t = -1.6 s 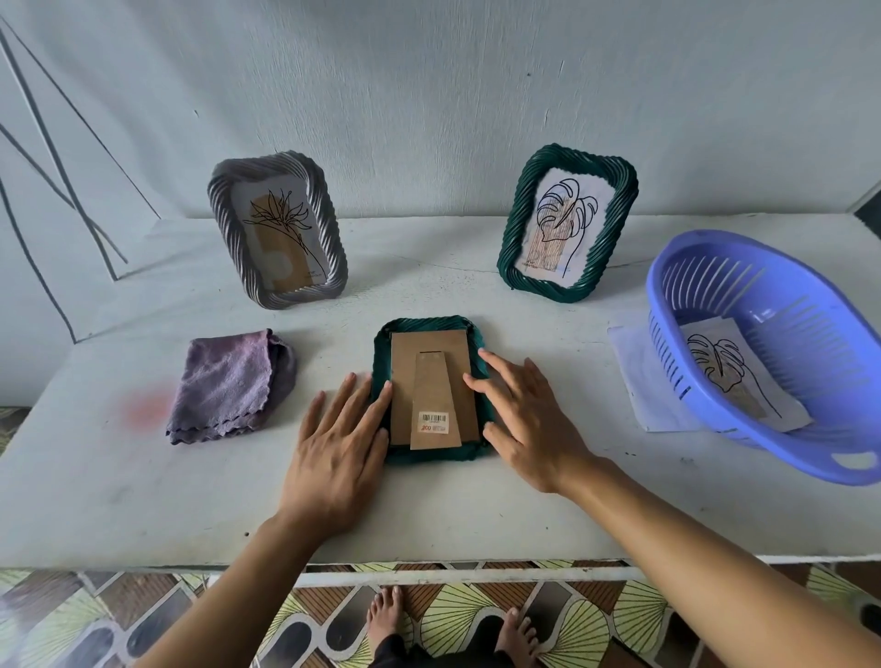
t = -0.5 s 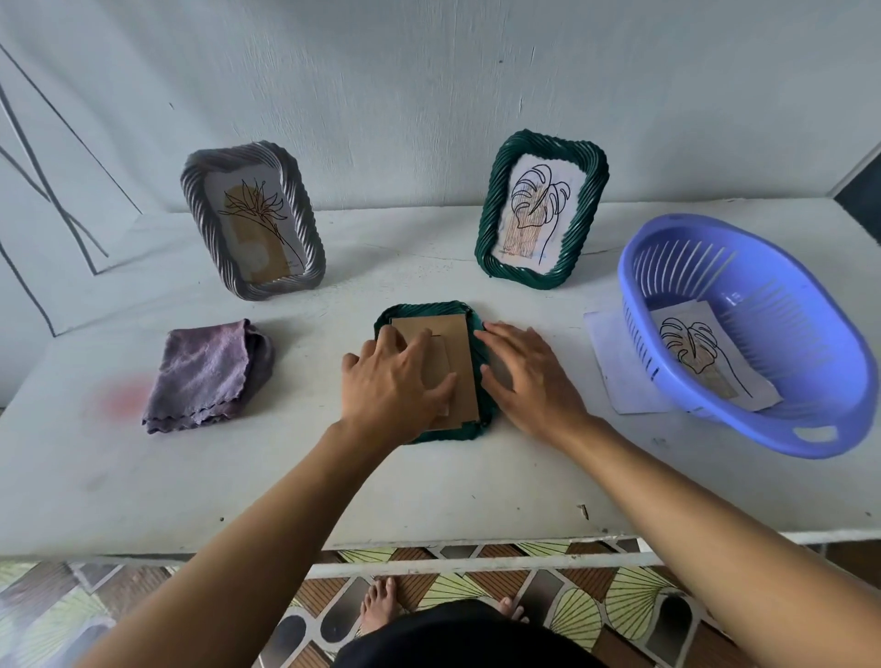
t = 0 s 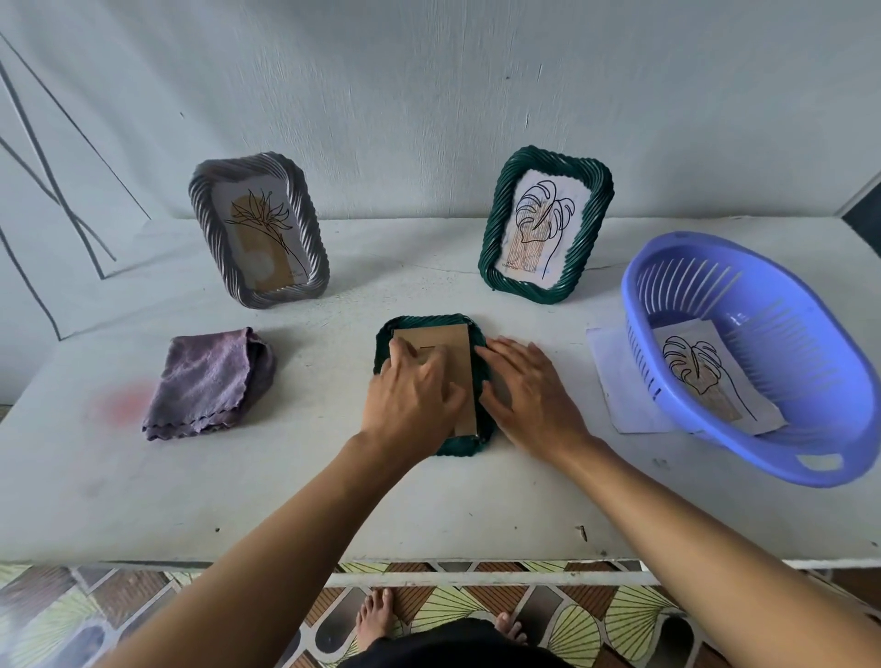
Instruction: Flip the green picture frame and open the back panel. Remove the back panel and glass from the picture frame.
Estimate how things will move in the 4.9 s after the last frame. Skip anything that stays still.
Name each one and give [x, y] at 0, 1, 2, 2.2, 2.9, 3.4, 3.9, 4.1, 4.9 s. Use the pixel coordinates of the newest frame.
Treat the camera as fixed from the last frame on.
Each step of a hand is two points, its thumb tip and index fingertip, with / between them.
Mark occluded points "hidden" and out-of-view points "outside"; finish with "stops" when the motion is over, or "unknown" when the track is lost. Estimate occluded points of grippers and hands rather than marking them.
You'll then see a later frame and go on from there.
brown cardboard back panel: [435, 381] [311, 395] [306, 398] [302, 401] [287, 385] [292, 391] [312, 390] stops
translucent white sheet: hidden [350, 368] [352, 367] [352, 367] [353, 371] [331, 302] [358, 278] [401, 293] [504, 322]
left hand: [450, 382]/[437, 374] [327, 399]/[328, 388] [325, 381]/[317, 364] [314, 382]/[316, 356] [292, 361]/[301, 348] [302, 372]/[309, 352] [327, 369]/[332, 351] [338, 369]/[339, 353] [469, 314]/[473, 299]
right hand: [486, 380]/[478, 346] [490, 379]/[480, 349] [420, 328]/[419, 319] [361, 324]/[366, 310] [346, 332]/[351, 316] [364, 290]/[364, 282] [412, 262]/[418, 245] [451, 269]/[460, 248] [538, 303]/[543, 276]

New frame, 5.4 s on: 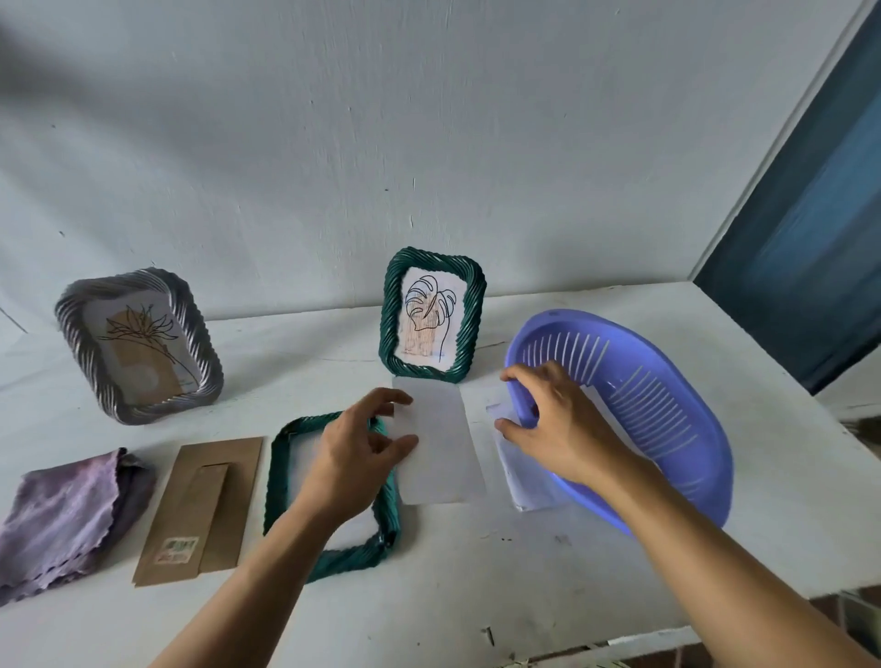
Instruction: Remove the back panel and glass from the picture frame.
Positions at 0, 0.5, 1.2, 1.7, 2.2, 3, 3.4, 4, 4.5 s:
translucent white sheet: [436, 441] [511, 448] [534, 460] [535, 464] [533, 464] [523, 470] stops
purple plastic basket: [619, 417] [637, 414] [632, 417] [630, 421] [622, 422] [614, 423] stops
monstera leaf painting: [608, 419] hidden hidden hidden hidden [616, 439] [578, 460] [581, 449] [585, 447]
left hand: [410, 436]/[409, 402] [486, 446]/[484, 408] [523, 457]/[502, 426] [505, 479]/[502, 442] [505, 477]/[505, 434] [486, 457]/[487, 445] [537, 421]/[513, 368] stops
right hand: [501, 422]/[502, 378] [552, 389]/[545, 354] [542, 396]/[535, 362] [533, 407]/[529, 371] [520, 413]/[515, 375] [529, 405]/[534, 425] [555, 395]/[543, 398] [583, 412]/[603, 391] [602, 399]/[599, 389]

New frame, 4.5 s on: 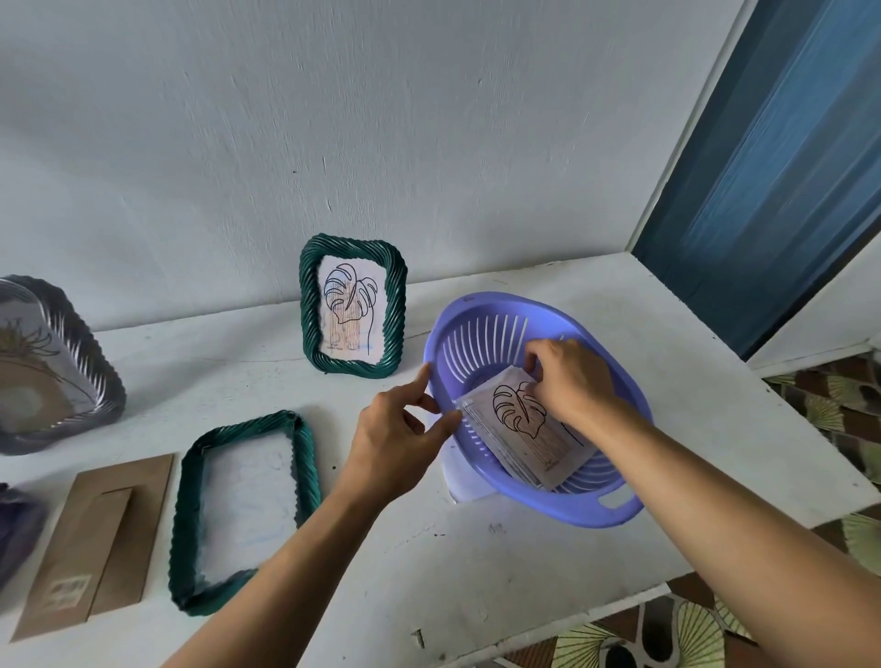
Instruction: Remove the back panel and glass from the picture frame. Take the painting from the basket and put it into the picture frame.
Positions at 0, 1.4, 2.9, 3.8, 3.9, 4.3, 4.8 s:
monstera leaf painting: [530, 427] [200, 463] [225, 509] stops
left hand: [458, 409]/[430, 355] [208, 453]/[213, 421] [214, 523]/[222, 474] [224, 521]/[226, 471] [224, 522]/[226, 472] [220, 524]/[226, 469] [198, 553]/[219, 481]
right hand: [536, 380]/[531, 370] [246, 425]/[235, 426] [282, 485]/[288, 455] [299, 491]/[288, 476] [296, 500]/[289, 485] [294, 514]/[288, 490] [294, 515]/[289, 490]

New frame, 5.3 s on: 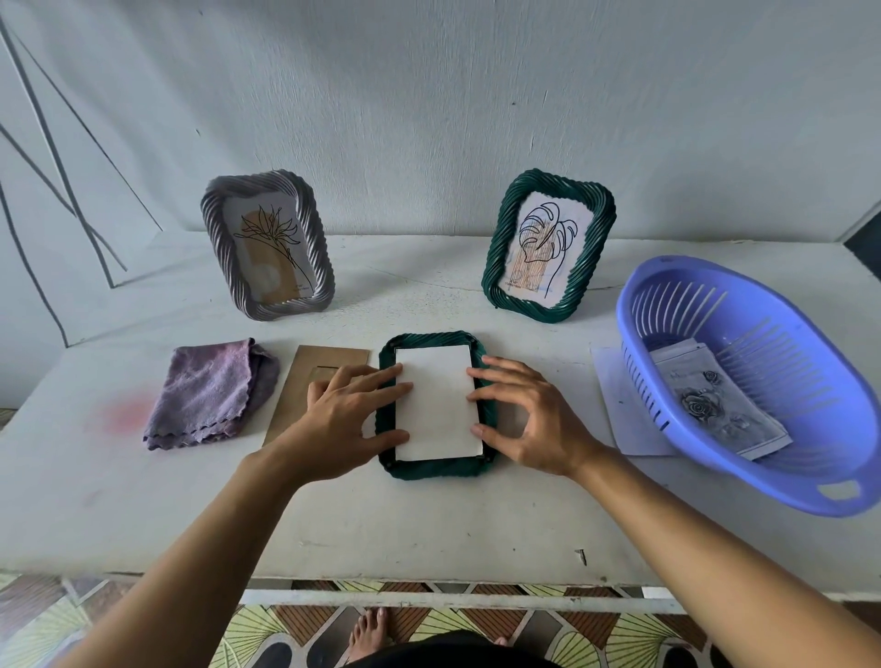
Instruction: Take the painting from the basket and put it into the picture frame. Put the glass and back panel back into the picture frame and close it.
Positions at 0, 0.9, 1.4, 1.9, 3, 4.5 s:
brown cardboard back panel: [314, 395] [325, 398] [324, 392] [398, 391] [430, 407] [437, 402]
left hand: [408, 431]/[412, 378] [348, 393]/[336, 365] [327, 385]/[340, 363] [392, 380]/[410, 350] [418, 455]/[421, 393] [441, 452]/[426, 385]

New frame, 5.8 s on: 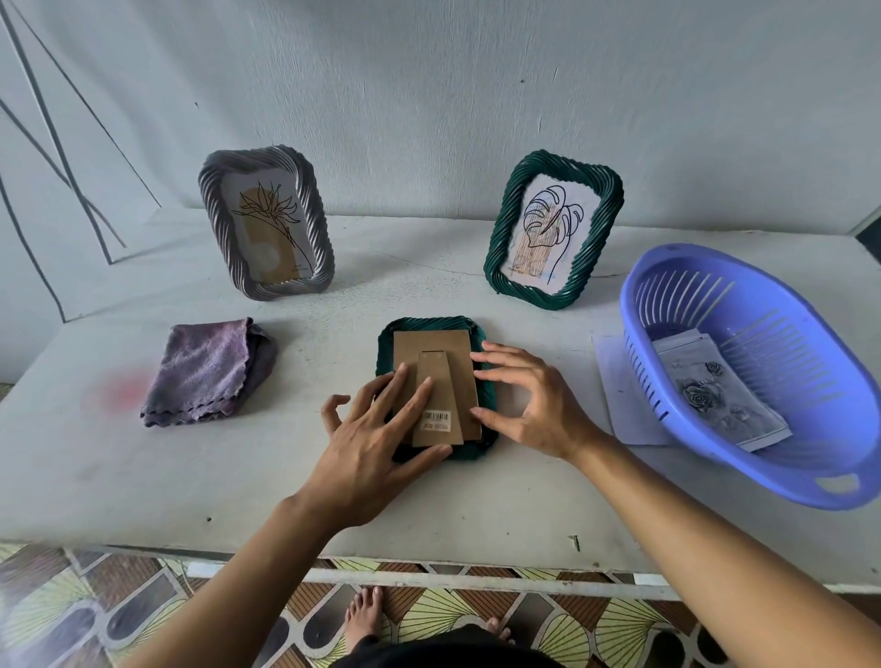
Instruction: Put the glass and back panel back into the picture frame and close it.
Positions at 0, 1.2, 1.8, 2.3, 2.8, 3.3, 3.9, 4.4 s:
left hand: [442, 443]/[430, 377] [440, 439]/[430, 380] [412, 376]/[410, 377] [409, 354]/[402, 332] [408, 356]/[397, 320] [412, 346]/[396, 321] [411, 345]/[399, 319] [411, 347]/[403, 330]
right hand: [471, 409]/[474, 373] [475, 396]/[473, 388] [464, 368]/[476, 374] [463, 361]/[468, 340] [462, 360]/[472, 325] [461, 360]/[469, 325] [459, 358]/[468, 319] [459, 358]/[465, 327]

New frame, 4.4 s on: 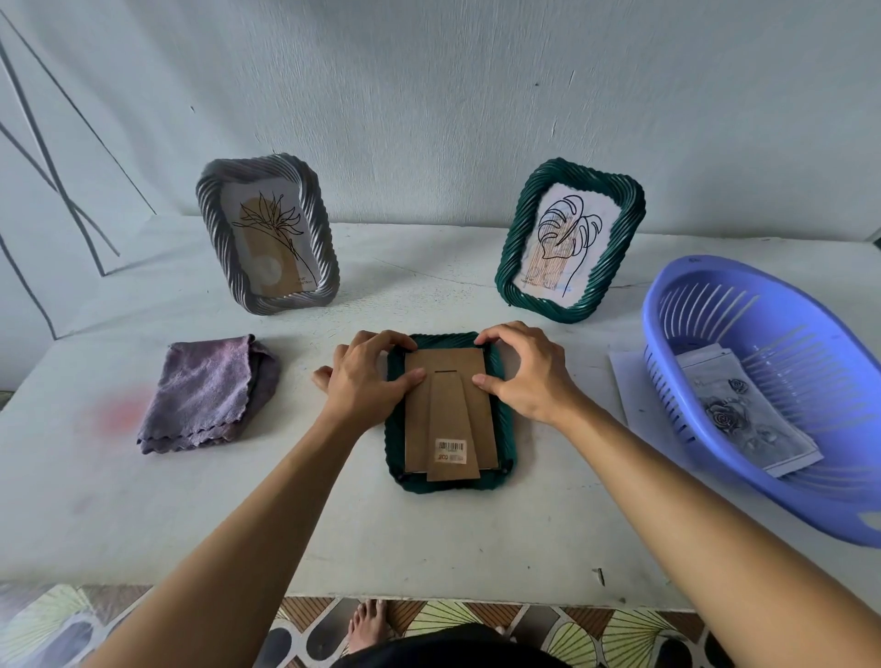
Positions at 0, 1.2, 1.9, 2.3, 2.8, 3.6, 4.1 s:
left hand: [421, 365]/[413, 347] [403, 470]/[394, 464] [412, 477]/[405, 469] [405, 472]/[410, 467] [409, 483]/[409, 469] stops
right hand: [471, 376]/[478, 343] [503, 435]/[504, 425] [495, 477]/[507, 457] [496, 473]/[504, 453] [495, 473]/[506, 463] [487, 466]/[495, 456] [493, 465]/[495, 465]

